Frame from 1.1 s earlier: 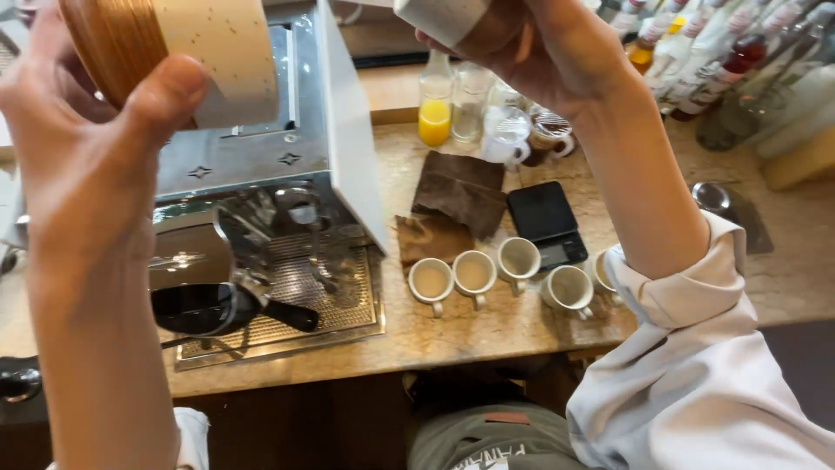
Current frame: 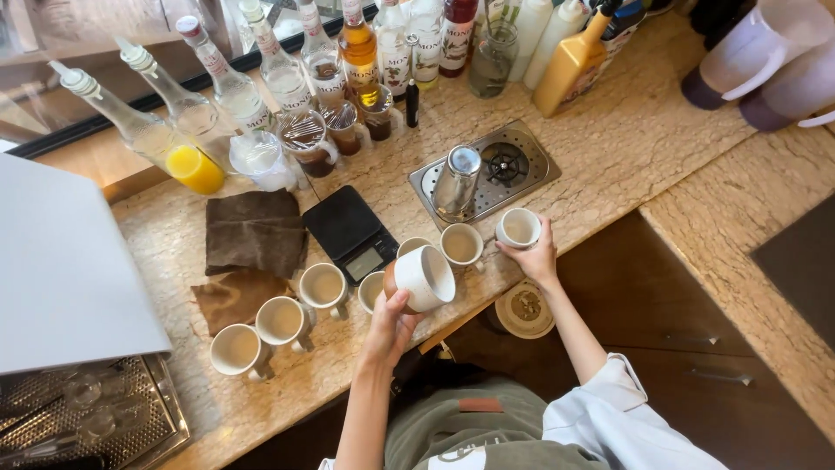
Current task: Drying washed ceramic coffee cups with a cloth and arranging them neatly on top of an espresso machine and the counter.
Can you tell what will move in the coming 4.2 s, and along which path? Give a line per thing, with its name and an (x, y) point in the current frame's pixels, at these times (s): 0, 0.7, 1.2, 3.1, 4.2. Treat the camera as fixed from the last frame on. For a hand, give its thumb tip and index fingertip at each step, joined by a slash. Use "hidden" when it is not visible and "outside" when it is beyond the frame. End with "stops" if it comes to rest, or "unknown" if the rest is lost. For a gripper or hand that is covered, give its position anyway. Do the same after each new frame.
white cup with brown base: (420, 278) (424, 294) (462, 276) hidden hidden
left hand: (405, 284)/(411, 261) (390, 300)/(409, 267) (429, 270)/(461, 252) outside outside
right hand: (493, 246)/(529, 214) (493, 248)/(537, 205) (459, 323)/(464, 235) (403, 124)/(413, 124) outside

